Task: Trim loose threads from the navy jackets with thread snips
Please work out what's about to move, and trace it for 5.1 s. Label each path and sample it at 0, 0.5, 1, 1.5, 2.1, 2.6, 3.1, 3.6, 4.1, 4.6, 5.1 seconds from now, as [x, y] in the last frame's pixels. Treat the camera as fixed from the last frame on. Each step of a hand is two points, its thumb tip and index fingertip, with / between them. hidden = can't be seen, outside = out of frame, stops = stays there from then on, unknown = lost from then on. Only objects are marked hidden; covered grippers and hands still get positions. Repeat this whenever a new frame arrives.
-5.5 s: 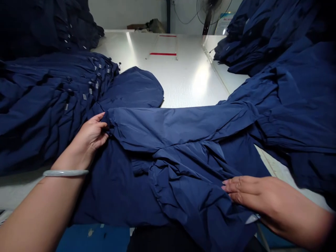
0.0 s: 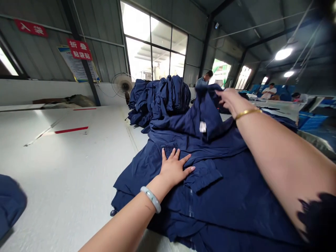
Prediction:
navy jacket: [210, 161] [198, 164] [209, 172] stops
metal thread snips: hidden [228, 145] outside hidden hidden hidden outside outside outside outside outside
left hand: [194, 168]/[191, 155] [190, 177]/[188, 155] [172, 243]/[173, 187] outside/[240, 241] [215, 217]/[232, 210] [219, 245]/[233, 218] outside/[174, 248] outside/[193, 251] outside/[195, 239] outside outside
right hand: [210, 96]/[210, 96] [224, 150]/[222, 148] outside outside outside outside outside outside outside outside outside

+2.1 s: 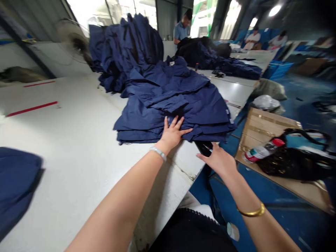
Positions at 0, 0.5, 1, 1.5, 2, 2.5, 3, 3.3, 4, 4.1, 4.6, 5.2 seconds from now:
black smartphone: [205, 148] [215, 160] [183, 166] [184, 165] stops
metal thread snips: hidden hidden [200, 176] [192, 154] [195, 151] [201, 158] [196, 157] [196, 159] [200, 157] [201, 157] [204, 155] hidden
left hand: [183, 135]/[193, 129] [184, 146]/[192, 131] [166, 177]/[157, 151] [184, 181]/[168, 149] [183, 175]/[169, 145] [180, 186]/[167, 155] [182, 185]/[172, 155] [182, 185]/[172, 155] [184, 187]/[172, 156] stops
right hand: [199, 153]/[215, 143] [216, 169]/[225, 158] [187, 185]/[197, 160] [189, 155]/[185, 158] [190, 153]/[186, 156] [202, 160]/[189, 155] [198, 159]/[186, 154] [198, 161]/[186, 155] [201, 166]/[185, 167] [199, 163]/[184, 165] [208, 157]/[192, 151] [198, 168]/[184, 166]

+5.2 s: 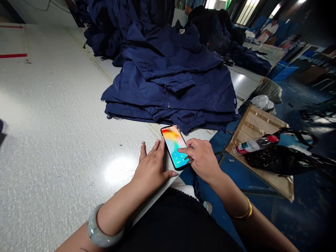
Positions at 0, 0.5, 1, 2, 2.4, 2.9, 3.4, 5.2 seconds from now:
navy jacket: [2, 127] [2, 127] [2, 127] [2, 127] [2, 127] [2, 127] [2, 127] outside
black smartphone: [176, 147] [176, 147] [176, 147] [176, 147] [178, 147] [183, 145] [171, 143] [171, 143]
metal thread snips: hidden hidden hidden hidden hidden [211, 156] [191, 144] hidden
right hand: [192, 154]/[177, 150] [198, 156]/[184, 155] [199, 158]/[185, 156] [204, 157]/[197, 153] [198, 158]/[196, 167] [205, 149]/[204, 154] [176, 141]/[174, 139] outside

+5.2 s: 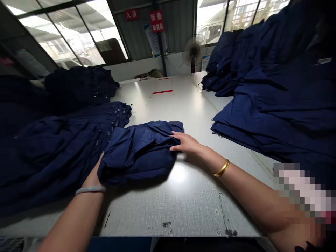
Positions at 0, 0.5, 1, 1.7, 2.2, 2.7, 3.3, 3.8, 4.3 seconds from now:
navy jacket: [141, 153] [151, 153] [164, 150] [171, 154] [166, 162] [173, 169] [175, 169] [175, 159] [168, 150]
metal thread snips: hidden [189, 103] hidden hidden hidden [216, 128] [163, 132] [179, 122] [194, 112]
right hand: [171, 148]/[171, 139] [180, 111]/[179, 113] unknown

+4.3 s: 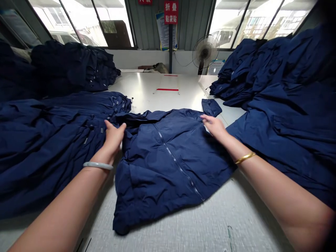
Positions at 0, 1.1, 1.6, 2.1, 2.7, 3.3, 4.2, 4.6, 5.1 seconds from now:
navy jacket: [171, 161] [180, 152] [180, 158] [180, 158] [180, 158] [185, 158] [187, 156] [182, 158] [178, 154]
metal thread snips: [205, 120] [160, 145] [157, 146] [161, 182] [161, 183] [160, 184] [160, 183] [168, 164] [161, 153]
left hand: [128, 123]/[114, 118] [150, 203]/[137, 174] [148, 223]/[129, 187] [147, 230]/[145, 199] [142, 229]/[146, 202] [154, 209]/[150, 182] [153, 156]/[147, 152] [149, 158]/[146, 149] [150, 159]/[149, 149]
right hand: [204, 121]/[201, 116] [164, 145]/[156, 143] [159, 147]/[153, 142] [163, 181]/[153, 176] [164, 182]/[154, 176] [165, 183]/[153, 176] [165, 183]/[153, 174] [161, 164]/[159, 166] [153, 153]/[153, 156]

